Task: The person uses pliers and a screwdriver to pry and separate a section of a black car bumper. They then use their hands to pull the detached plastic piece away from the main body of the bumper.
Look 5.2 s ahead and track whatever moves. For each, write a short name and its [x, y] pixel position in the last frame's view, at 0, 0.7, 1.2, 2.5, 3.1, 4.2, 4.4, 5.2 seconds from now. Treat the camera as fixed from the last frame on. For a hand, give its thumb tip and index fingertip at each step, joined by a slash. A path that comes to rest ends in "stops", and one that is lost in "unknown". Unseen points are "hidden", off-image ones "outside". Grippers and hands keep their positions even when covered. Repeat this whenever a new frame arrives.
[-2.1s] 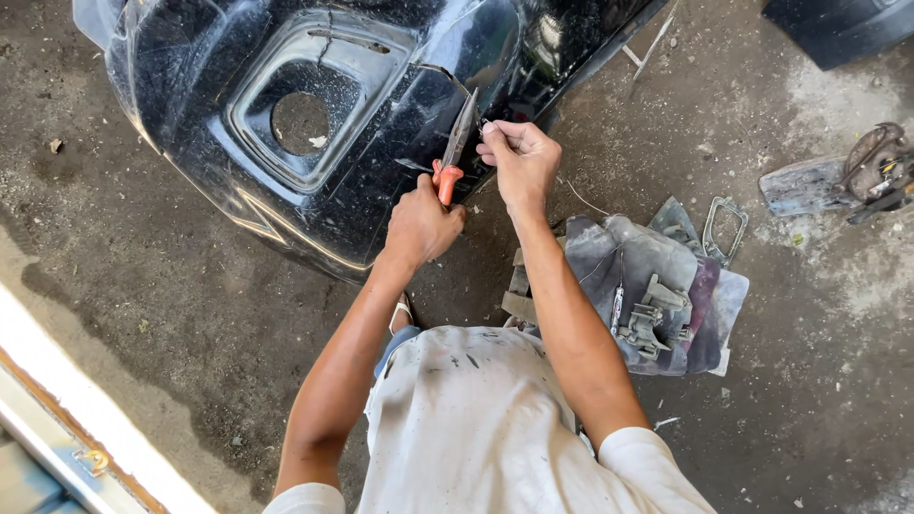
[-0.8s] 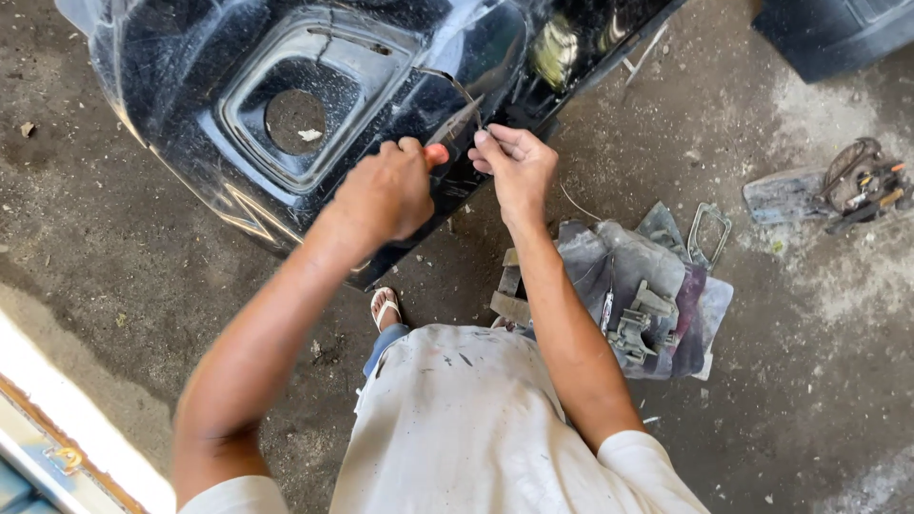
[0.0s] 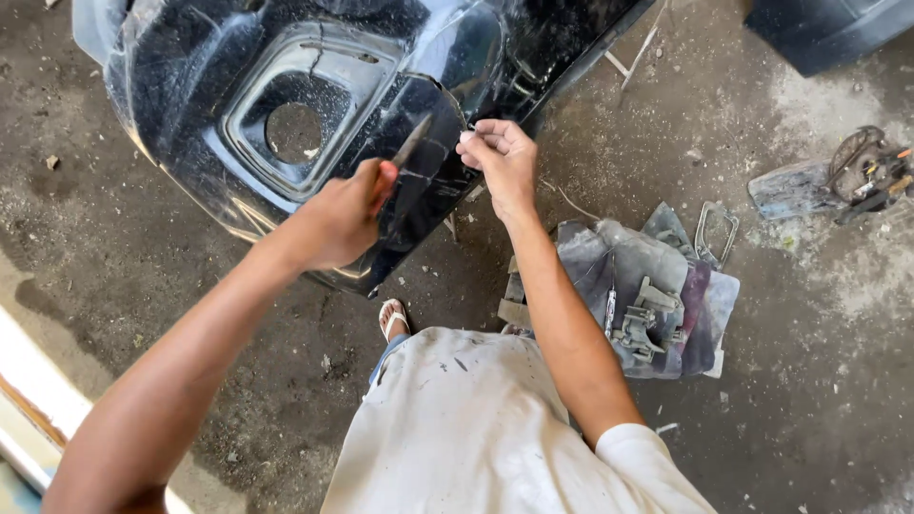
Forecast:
red-handled long-nose pliers: [396, 161] [531, 299] [590, 284] [619, 305] stops
black car bumper: [350, 114] [350, 114] [350, 114] [341, 124] [319, 116] [338, 25] [343, 26] [360, 29]
left hand: [372, 217]/[384, 181] [519, 332]/[524, 285] [364, 376]/[352, 378] [289, 352]/[283, 352] [225, 264]/[261, 277] outside outside outside
right hand: [468, 140]/[475, 130] [505, 298]/[491, 286] [571, 299]/[600, 294] [487, 148]/[480, 160] [485, 143]/[477, 159] [502, 144]/[502, 157] [505, 142]/[505, 155] [497, 140]/[505, 146]

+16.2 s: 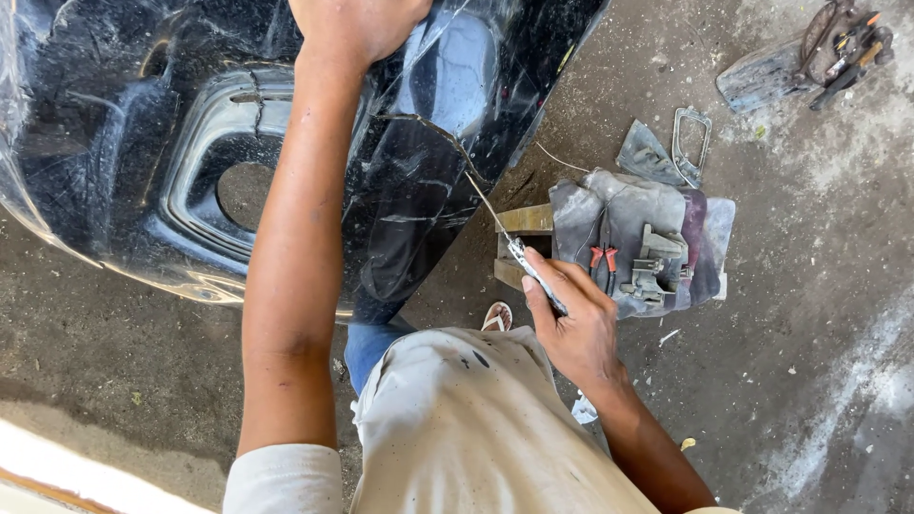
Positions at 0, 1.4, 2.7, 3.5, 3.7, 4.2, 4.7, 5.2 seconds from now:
screwdriver with silvery handle: [517, 251] [531, 245] [534, 243] [548, 227] [536, 227] [548, 218] [542, 228] [539, 237]
black car bumper: hidden hidden [297, 143] [295, 145] [292, 143] [289, 146] [278, 139] [292, 144]
right hand: [528, 281]/[530, 250] [548, 271]/[538, 248] [556, 276]/[548, 243] [564, 247]/[555, 219] [570, 260]/[545, 230] [564, 234]/[556, 214] [557, 262]/[554, 223] [551, 260]/[552, 235]

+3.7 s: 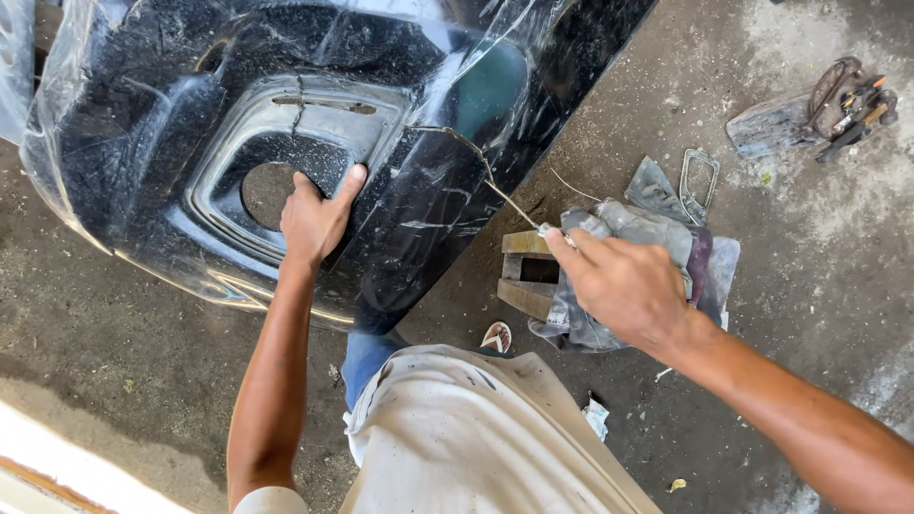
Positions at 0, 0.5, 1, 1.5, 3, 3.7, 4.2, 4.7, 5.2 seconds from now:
left hand: [363, 174]/[296, 183] [370, 173]/[312, 187] [365, 167]/[308, 181] [371, 176]/[322, 184] [364, 165]/[313, 180] [371, 180]/[311, 185] [371, 179]/[313, 188] [371, 179]/[316, 191] [370, 178]/[306, 184]
right hand: [573, 264]/[552, 233] [569, 240]/[562, 222] [561, 265]/[561, 228] [554, 264]/[556, 243] [562, 255]/[563, 221] [565, 245]/[550, 226] [569, 256]/[547, 229] [569, 246]/[547, 216] [554, 223]/[544, 210]

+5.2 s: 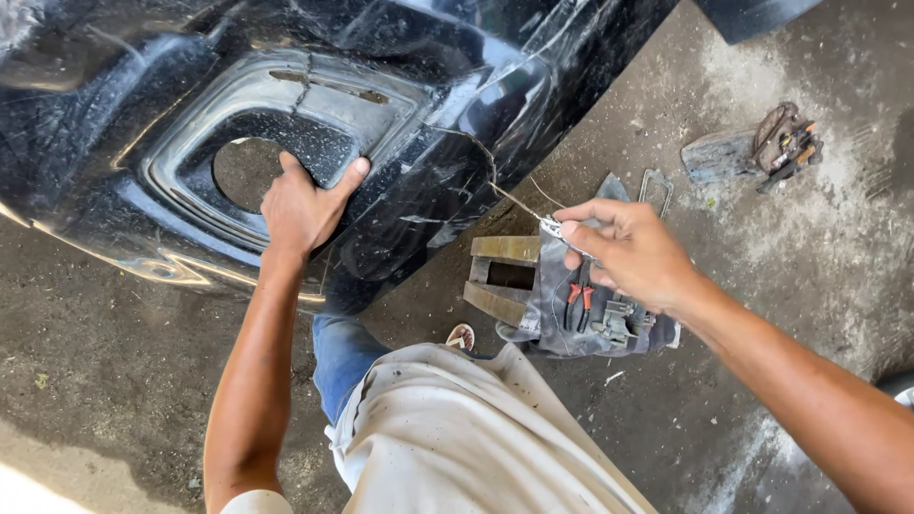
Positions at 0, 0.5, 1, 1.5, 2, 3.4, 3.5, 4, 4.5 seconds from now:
right hand: [567, 233]/[554, 219] [571, 227]/[556, 211] [576, 260]/[556, 230] [575, 256]/[558, 225] [572, 234]/[557, 216] [572, 246]/[552, 215] [577, 247]/[552, 216] [565, 252]/[546, 221] [567, 228]/[552, 215]

